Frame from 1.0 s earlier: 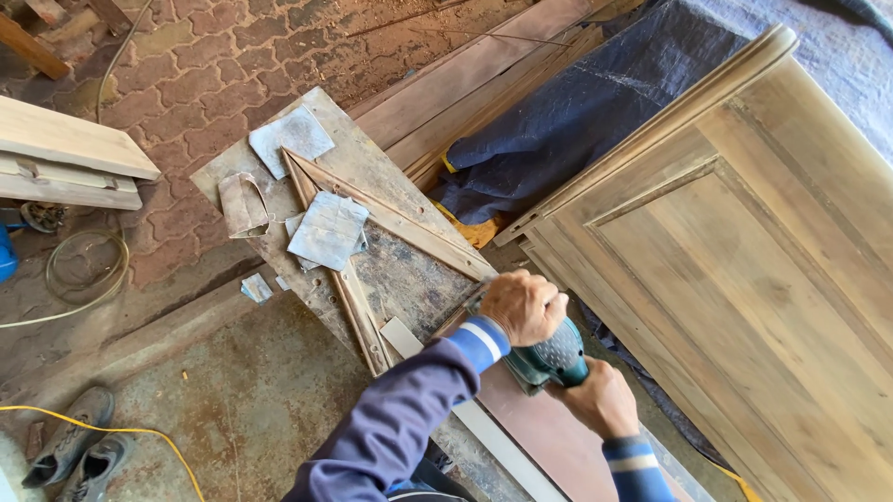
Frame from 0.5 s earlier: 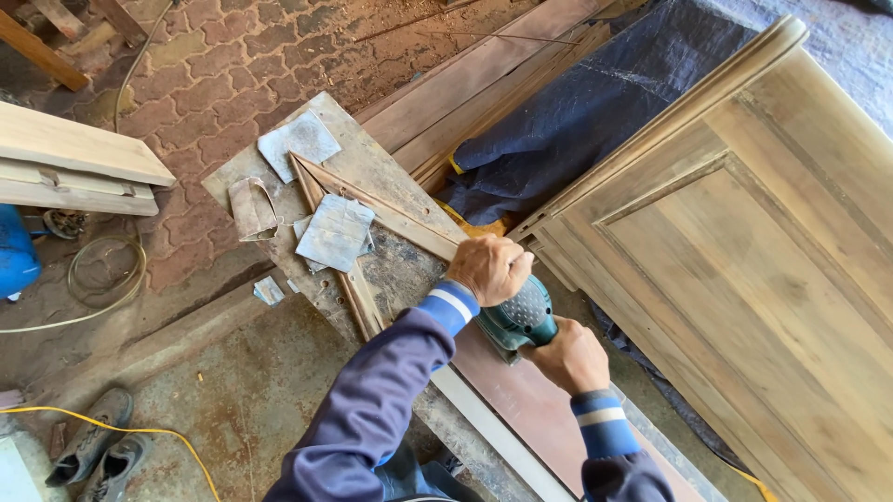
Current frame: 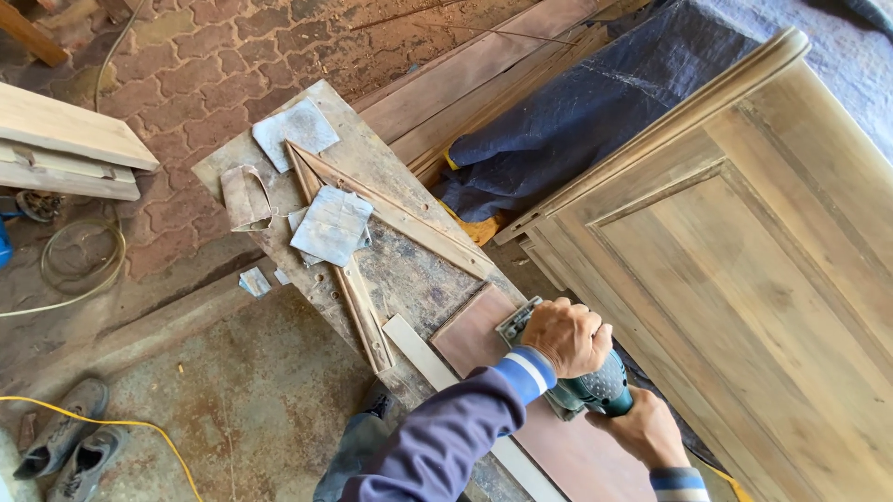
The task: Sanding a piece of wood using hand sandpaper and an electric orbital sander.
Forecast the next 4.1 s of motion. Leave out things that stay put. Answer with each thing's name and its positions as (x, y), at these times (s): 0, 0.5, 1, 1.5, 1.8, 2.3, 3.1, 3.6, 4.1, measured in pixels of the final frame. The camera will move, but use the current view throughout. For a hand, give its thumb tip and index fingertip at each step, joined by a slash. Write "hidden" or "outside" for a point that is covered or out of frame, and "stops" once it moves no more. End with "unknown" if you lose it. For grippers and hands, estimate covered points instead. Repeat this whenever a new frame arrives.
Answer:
teal electric orbital sander: (589, 381) (537, 313) (570, 365) (607, 448) (581, 423) (520, 359) (511, 377) (575, 470) (548, 453)
left hand: (607, 323)/(588, 331) (554, 250)/(535, 265) (589, 308)/(569, 318) (628, 399)/(605, 406) (605, 367)/(581, 373) (538, 301)/(517, 310) (523, 318)/(505, 333) (597, 423)/(575, 428) (571, 399)/(551, 407)
right hand: (588, 416)/(606, 408) (540, 347)/(556, 340) (570, 401)/(584, 391) (609, 485)/(629, 477) (583, 455)/(603, 448) (526, 395)/(540, 383) (519, 412)/(531, 404) (570, 501)/(582, 485) (547, 484)/(561, 471)

